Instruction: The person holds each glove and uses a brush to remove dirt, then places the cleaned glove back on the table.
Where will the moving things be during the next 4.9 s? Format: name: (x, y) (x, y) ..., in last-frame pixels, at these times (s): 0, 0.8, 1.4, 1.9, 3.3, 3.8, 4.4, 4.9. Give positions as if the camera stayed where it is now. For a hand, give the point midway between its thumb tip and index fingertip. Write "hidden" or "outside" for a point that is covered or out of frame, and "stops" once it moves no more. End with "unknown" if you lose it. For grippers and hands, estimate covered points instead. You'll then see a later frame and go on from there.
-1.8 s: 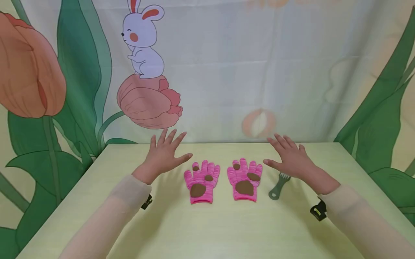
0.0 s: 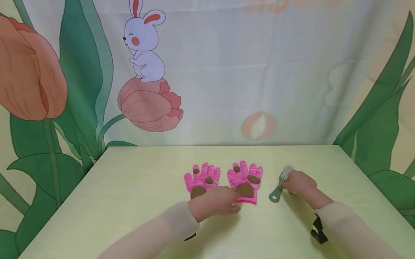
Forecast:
green cleaning brush: (281, 184) (285, 184) (287, 188) (282, 181) (260, 189) (259, 192) (263, 188) (264, 184)
left hand: (229, 198) (228, 205) (230, 202) (232, 206) (231, 208) stops
right hand: (272, 182) (273, 182) (276, 186) (270, 181) (252, 186) (252, 190) (255, 186) (255, 184)

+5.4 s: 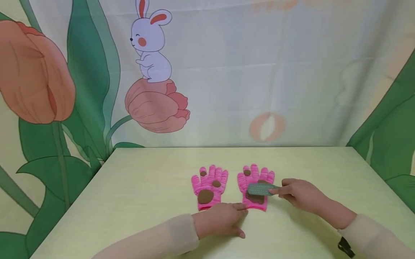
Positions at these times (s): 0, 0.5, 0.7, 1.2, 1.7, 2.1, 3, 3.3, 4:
green cleaning brush: (272, 190) (274, 187) (264, 198) (264, 195) (277, 188) (260, 198) (270, 191) (272, 196) (275, 200)
large brown dirt clump: (255, 197) (255, 197) (255, 197) (256, 196) (256, 196) (258, 197) (261, 199) (261, 196) (260, 189)
right hand: (262, 189) (264, 186) (258, 192) (258, 191) (266, 186) (253, 193) (261, 189) (263, 192) (265, 196)

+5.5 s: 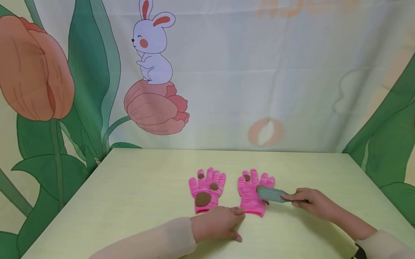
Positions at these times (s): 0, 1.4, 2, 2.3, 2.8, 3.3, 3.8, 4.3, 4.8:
green cleaning brush: (283, 196) (303, 198) (269, 192) (283, 198) (276, 196) (313, 203) (310, 192) (269, 192) (284, 191)
large brown dirt clump: (266, 202) (270, 202) (270, 202) (270, 206) (286, 209) (294, 210) (308, 212) stops
left hand: (236, 217) (235, 218) (236, 205) (235, 206) (234, 207) (234, 206) (236, 204) (240, 208) (241, 208)
right hand: (272, 193) (290, 193) (262, 187) (275, 194) (269, 193) (299, 198) (297, 188) (262, 188) (275, 186)

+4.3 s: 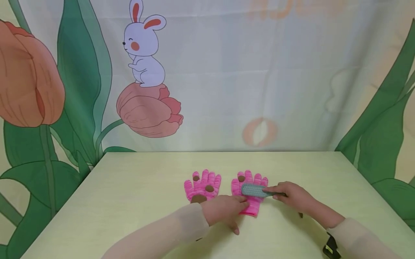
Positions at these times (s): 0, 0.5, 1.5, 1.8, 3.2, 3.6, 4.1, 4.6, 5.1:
green cleaning brush: (265, 191) (279, 189) (276, 188) (282, 189) (284, 187) (275, 183) (292, 187) (281, 187) (293, 187)
medium brown dirt clump: (260, 191) (260, 191) (260, 191) (261, 191) (262, 190) (260, 190) (267, 186) (270, 182) (272, 179)
right hand: (257, 187) (270, 185) (269, 183) (273, 184) (275, 184) (267, 180) (282, 184) (272, 183) (284, 182)

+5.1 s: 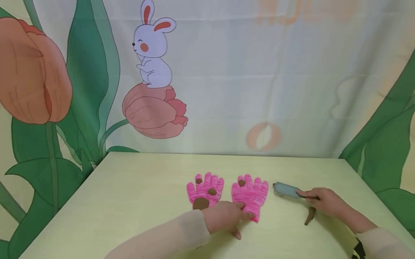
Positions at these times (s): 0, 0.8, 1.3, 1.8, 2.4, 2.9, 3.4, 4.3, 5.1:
green cleaning brush: (297, 193) (270, 182) (255, 185) (259, 179) (257, 174) (261, 180) (258, 178) (264, 170) (290, 177)
medium brown dirt clump: (276, 184) hidden hidden hidden hidden hidden hidden hidden (292, 187)
small brown dirt clump: (242, 183) (242, 183) (242, 183) (242, 183) (242, 183) (243, 187) (246, 181) (249, 174) (255, 172)
left hand: (240, 216) (230, 199) (227, 203) unknown
right hand: (288, 188) (262, 179) (249, 180) (252, 175) (251, 172) (253, 177) (252, 174) (256, 167) (279, 175)

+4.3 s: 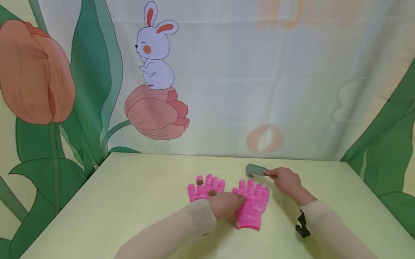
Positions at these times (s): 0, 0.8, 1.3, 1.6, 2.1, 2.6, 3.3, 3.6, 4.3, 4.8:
green cleaning brush: (265, 172) (291, 180) (297, 196) (295, 203) (297, 205) (304, 208) (303, 207) (303, 206) (305, 201) (298, 204)
pink knit glove: (252, 204) (250, 204) (250, 204) (250, 203) (250, 203) (250, 202) (252, 196) (249, 185) (250, 190) (250, 202)
left hand: (235, 202) (228, 229) (239, 223) (247, 219) (248, 213) (245, 213) (243, 184) (238, 174) (239, 185) (238, 210)
right hand: (258, 169) (280, 178) (286, 193) (284, 199) (285, 202) (292, 204) (292, 203) (291, 202) (293, 198) (287, 199)

